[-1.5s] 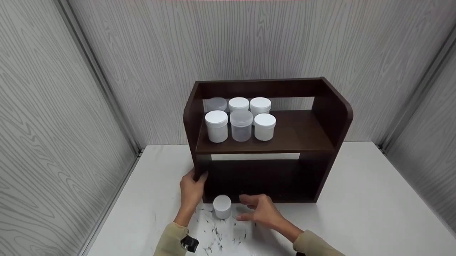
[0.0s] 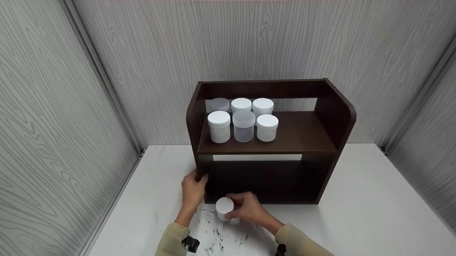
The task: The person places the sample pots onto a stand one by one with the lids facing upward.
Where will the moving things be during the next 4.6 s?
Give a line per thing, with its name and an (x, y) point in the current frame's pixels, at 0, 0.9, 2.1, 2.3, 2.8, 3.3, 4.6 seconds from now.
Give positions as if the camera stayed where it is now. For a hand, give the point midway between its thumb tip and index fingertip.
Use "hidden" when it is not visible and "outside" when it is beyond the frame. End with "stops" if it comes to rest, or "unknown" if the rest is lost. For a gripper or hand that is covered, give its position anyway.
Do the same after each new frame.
small white plastic pot with lid: (224, 209) (226, 211) (243, 215) (248, 215) (256, 214) (265, 211) (282, 176)
right hand: (222, 201) (223, 204) (241, 208) (244, 208) (252, 207) (262, 204) (280, 168)

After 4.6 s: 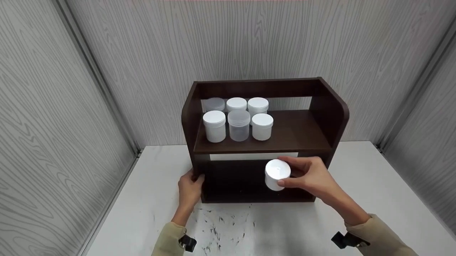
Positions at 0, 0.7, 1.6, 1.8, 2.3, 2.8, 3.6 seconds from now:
small white plastic pot with lid: (277, 174) (284, 150) (287, 132) (287, 129) (286, 126) stops
right hand: (275, 166) (282, 142) (284, 120) (284, 118) stops

